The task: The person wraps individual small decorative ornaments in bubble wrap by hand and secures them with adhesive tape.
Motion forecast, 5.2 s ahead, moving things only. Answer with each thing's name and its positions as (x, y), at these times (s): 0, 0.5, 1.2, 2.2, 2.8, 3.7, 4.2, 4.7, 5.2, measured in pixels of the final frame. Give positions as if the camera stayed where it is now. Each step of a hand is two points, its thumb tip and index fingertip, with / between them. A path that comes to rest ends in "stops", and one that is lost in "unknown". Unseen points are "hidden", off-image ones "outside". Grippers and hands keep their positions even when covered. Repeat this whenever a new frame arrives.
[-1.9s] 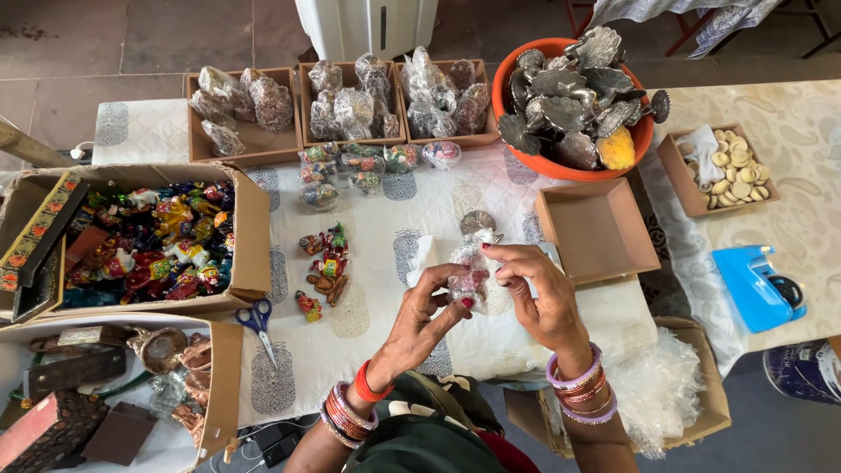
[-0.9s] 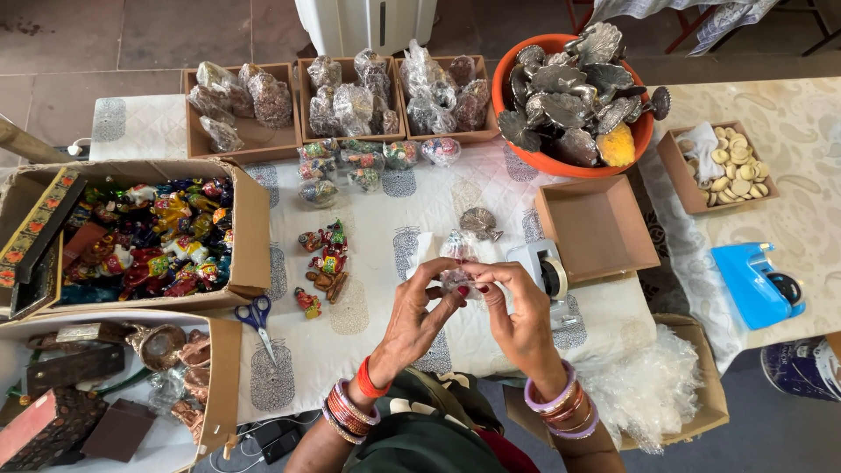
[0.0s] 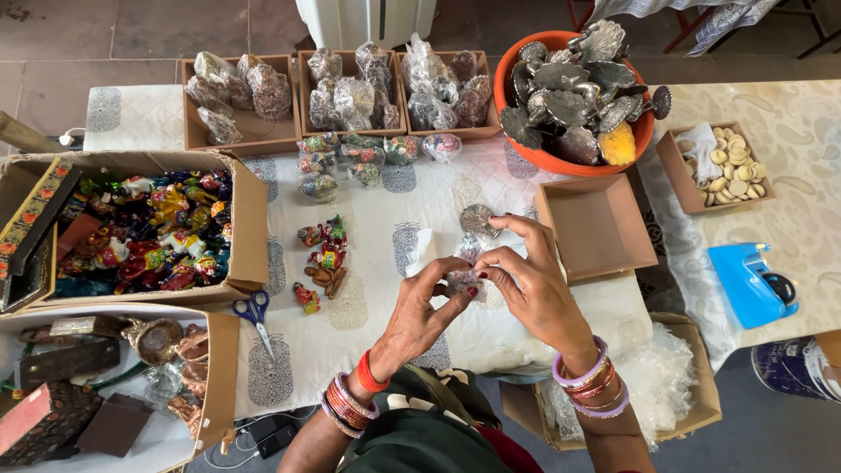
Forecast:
small colorful ornament in bubble wrap: (463, 279) (470, 282) (458, 273) (457, 265) (460, 261) (466, 260) stops
left hand: (473, 293)/(468, 266) (471, 304)/(471, 272) (455, 298)/(448, 266) (459, 288)/(449, 252) (450, 268)/(444, 240) (470, 279)/(458, 246) (463, 282)/(469, 248) (458, 263)/(459, 238) (461, 271)/(461, 239)
right hand: (480, 276)/(481, 268) (487, 273)/(532, 207) (471, 276)/(486, 228) (468, 297)/(478, 274) (474, 296)/(487, 294) (502, 280)/(501, 274) (497, 274)/(493, 256) (518, 291)/(529, 259) (482, 291)/(485, 289)

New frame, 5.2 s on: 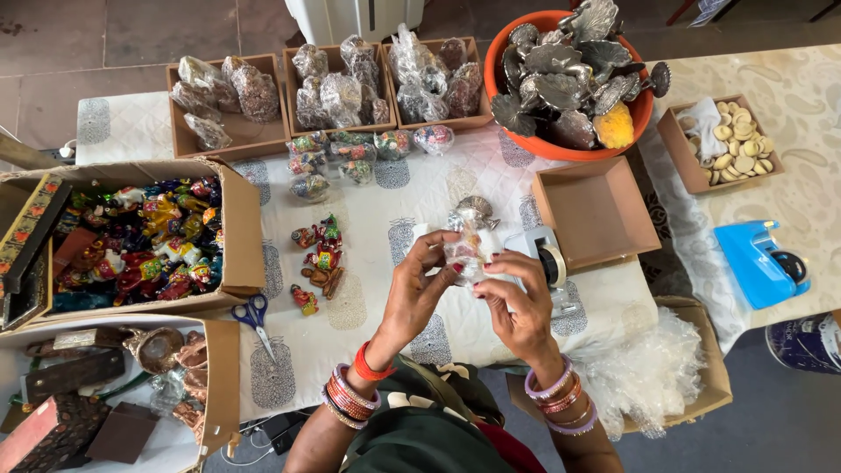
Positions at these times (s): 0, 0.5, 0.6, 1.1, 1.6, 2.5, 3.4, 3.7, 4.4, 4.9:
small colorful ornament in bubble wrap: (464, 256) (458, 254) (459, 254) (459, 255) (444, 251) (452, 243) (438, 249) stops
strip of clear adhesive tape: hidden hidden hidden hidden hidden (576, 283) (569, 288) (575, 301) (569, 308) (561, 310)
left hand: (454, 267)/(453, 235) (451, 276)/(455, 245) (450, 277)/(454, 246) (451, 270)/(452, 248) (437, 265)/(435, 240) (441, 261)/(436, 240) (431, 266)/(427, 252) (431, 264)/(426, 250) (436, 265)/(433, 251) (438, 267)/(433, 251)
right hand: (475, 287)/(478, 285) (476, 261)/(477, 259) (475, 262)/(478, 257) (471, 268)/(485, 248) (537, 270)/(541, 260) (589, 296)/(596, 274) (578, 287)/(583, 294) (583, 311)/(582, 305) (583, 312)/(581, 314) (573, 312)/(569, 313)

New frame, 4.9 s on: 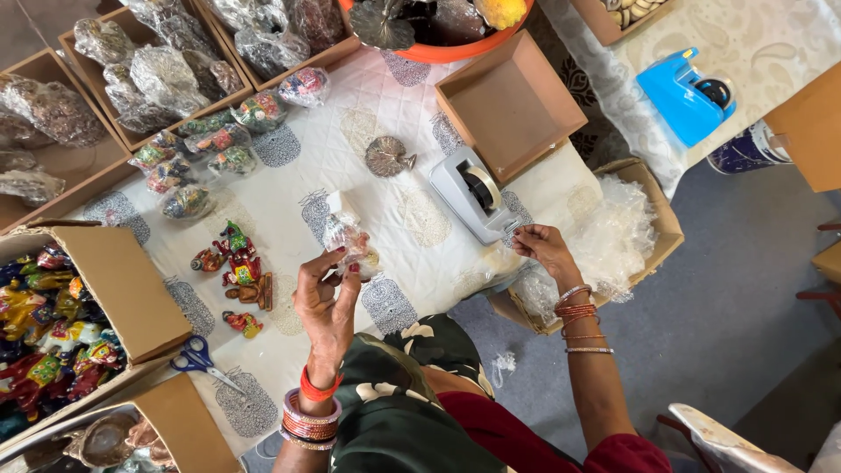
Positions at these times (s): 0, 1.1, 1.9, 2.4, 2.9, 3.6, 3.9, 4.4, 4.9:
small colorful ornament in bubble wrap: (350, 248) (384, 241) (386, 259) (386, 258) (384, 258) (390, 263) (392, 265) stops
strip of clear adhesive tape: (507, 234) (493, 255) (405, 287) hidden hidden hidden hidden hidden hidden
left hand: (353, 270)/(339, 256) (384, 263)/(373, 245) (390, 280)/(380, 262) (388, 280)/(380, 263) (388, 283)/(382, 268) (392, 289)/(392, 272) (394, 293)/(395, 282) stops
right hand: (519, 232)/(516, 234) (498, 246)/(497, 249) (435, 293)/(413, 299) (415, 287)/(404, 283) (407, 285)/(404, 273) (412, 282)/(414, 274) (415, 279)/(416, 273) (414, 277)/(418, 269) (407, 281)/(424, 226)

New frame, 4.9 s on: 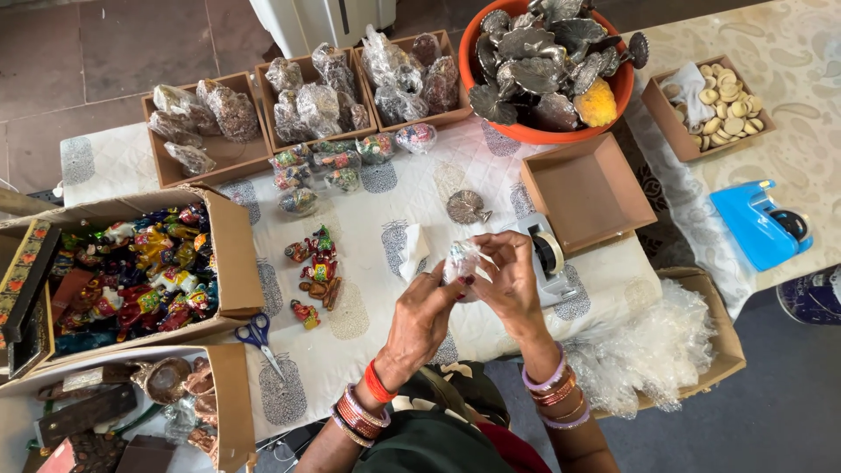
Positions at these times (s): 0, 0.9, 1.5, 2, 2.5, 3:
small colorful ornament in bubble wrap: (461, 267) (426, 251) (417, 251) (424, 253) (423, 255) (440, 245)
left hand: (452, 296)/(461, 279) (435, 272)/(410, 241) (427, 269)/(395, 245) (430, 277)/(401, 253) (425, 271)/(400, 246) (429, 282)/(423, 248)
right hand: (466, 282)/(492, 238) (439, 283)/(446, 248) (448, 286)/(446, 260) (443, 261)/(442, 252) (473, 249)/(453, 234) (441, 270)/(458, 237)

